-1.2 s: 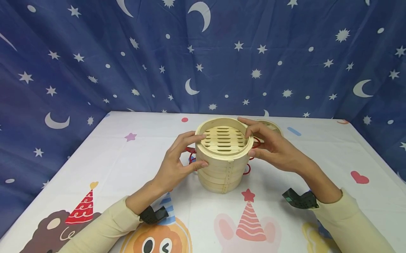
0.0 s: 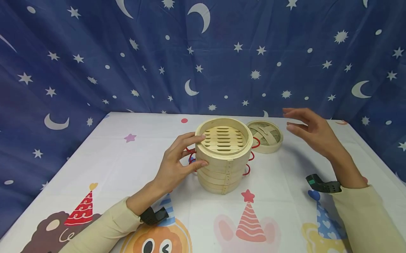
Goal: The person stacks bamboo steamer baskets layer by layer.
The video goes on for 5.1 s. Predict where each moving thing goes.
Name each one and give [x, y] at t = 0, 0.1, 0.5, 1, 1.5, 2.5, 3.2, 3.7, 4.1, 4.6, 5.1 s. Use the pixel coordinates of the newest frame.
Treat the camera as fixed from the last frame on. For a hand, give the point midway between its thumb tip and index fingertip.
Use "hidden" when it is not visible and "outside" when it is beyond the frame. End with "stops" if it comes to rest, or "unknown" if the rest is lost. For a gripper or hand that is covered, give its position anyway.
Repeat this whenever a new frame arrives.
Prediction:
woven bamboo steamer lid: [265, 136] [265, 136] [265, 136] [264, 136] [264, 136] [268, 129] [270, 116] [269, 111] [261, 104] [246, 111] [240, 115]
right hand: [285, 122] [285, 125] [281, 135] [276, 144] [272, 147] [280, 137] [285, 125] [285, 119] [279, 114] [266, 119] [261, 121]

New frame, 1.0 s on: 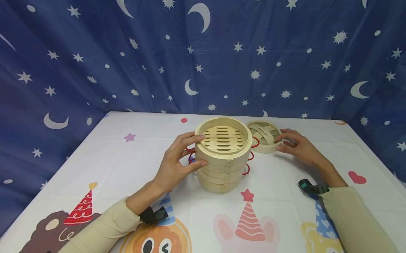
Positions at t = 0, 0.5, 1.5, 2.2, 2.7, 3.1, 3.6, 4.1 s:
woven bamboo steamer lid: [264, 136] [263, 135] [268, 129] [270, 115] [269, 110] [262, 104] [247, 110] [241, 113]
right hand: [275, 144] [272, 147] [279, 137] [284, 124] [284, 119] [279, 114] [266, 118] [260, 121]

